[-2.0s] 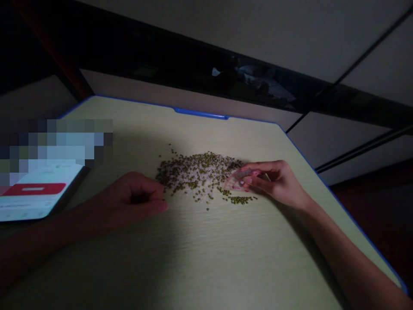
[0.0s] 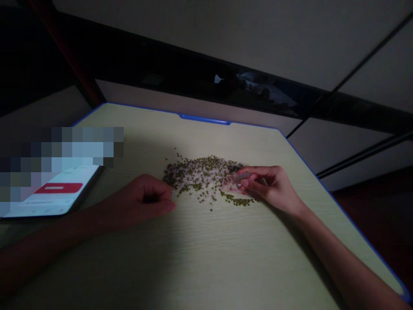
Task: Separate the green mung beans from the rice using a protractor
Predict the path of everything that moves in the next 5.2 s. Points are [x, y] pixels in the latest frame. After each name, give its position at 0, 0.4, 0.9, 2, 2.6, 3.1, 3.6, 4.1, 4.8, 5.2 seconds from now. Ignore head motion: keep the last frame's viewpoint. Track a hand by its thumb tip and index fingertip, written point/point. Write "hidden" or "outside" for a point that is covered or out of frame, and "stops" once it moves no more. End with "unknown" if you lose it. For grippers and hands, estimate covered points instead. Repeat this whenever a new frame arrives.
clear pink plastic protractor: [235, 183] [232, 180] [230, 181] [233, 194] [225, 198] [222, 220] [240, 260] [257, 201] [257, 187] [266, 227]
small batch of green mung beans: [240, 201] [240, 201] [240, 201] [238, 207] [237, 211] [235, 227] [253, 260] [267, 261] [267, 261] [271, 262]
right hand: [241, 183]/[234, 176] [238, 181]/[231, 174] [237, 183]/[229, 176] [236, 195]/[228, 188] [230, 198]/[222, 190] [228, 215]/[216, 212] [239, 249]/[225, 250] [259, 201]/[249, 192] [259, 189]/[253, 180] [269, 226]/[259, 216]

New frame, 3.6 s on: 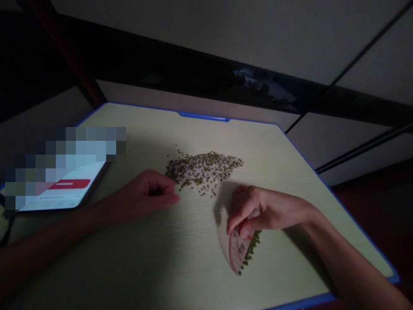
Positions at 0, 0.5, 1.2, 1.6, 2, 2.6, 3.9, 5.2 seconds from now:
clear pink plastic protractor: [239, 247] [255, 194] [256, 181] [264, 217] [273, 248] [264, 245] [298, 279] [282, 246]
small batch of green mung beans: [252, 248] [265, 248] [265, 248] [268, 249] [277, 275] [284, 290] [293, 285] [288, 279]
right hand: [239, 237]/[225, 239] [257, 193]/[247, 185] [257, 182]/[251, 175] [267, 217]/[257, 208] [278, 247]/[265, 232] [272, 246]/[262, 236] [321, 284]/outside [291, 246]/[276, 233]

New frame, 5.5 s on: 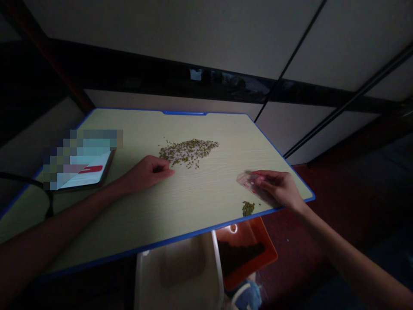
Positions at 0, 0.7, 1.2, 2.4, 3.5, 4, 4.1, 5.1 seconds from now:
clear pink plastic protractor: [249, 180] [242, 184] [240, 178] [245, 205] [254, 202] [296, 262] [287, 266] [268, 266]
right hand: [256, 180]/[251, 176] [247, 183]/[245, 177] [246, 178]/[239, 174] [247, 199]/[237, 198] [256, 197]/[247, 194] [292, 254]/[289, 246] [284, 258]/[283, 251] [269, 256]/[266, 251]

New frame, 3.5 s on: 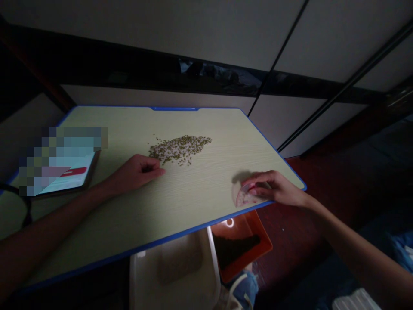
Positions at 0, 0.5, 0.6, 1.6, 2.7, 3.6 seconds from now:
clear pink plastic protractor: [248, 197] [289, 252] [281, 256] [263, 258] [249, 227] hidden
right hand: [250, 192]/[241, 189] [286, 245]/[282, 238] [278, 249]/[277, 243] [263, 248]/[261, 244] [245, 223]/[241, 226] [255, 218]/[251, 221]

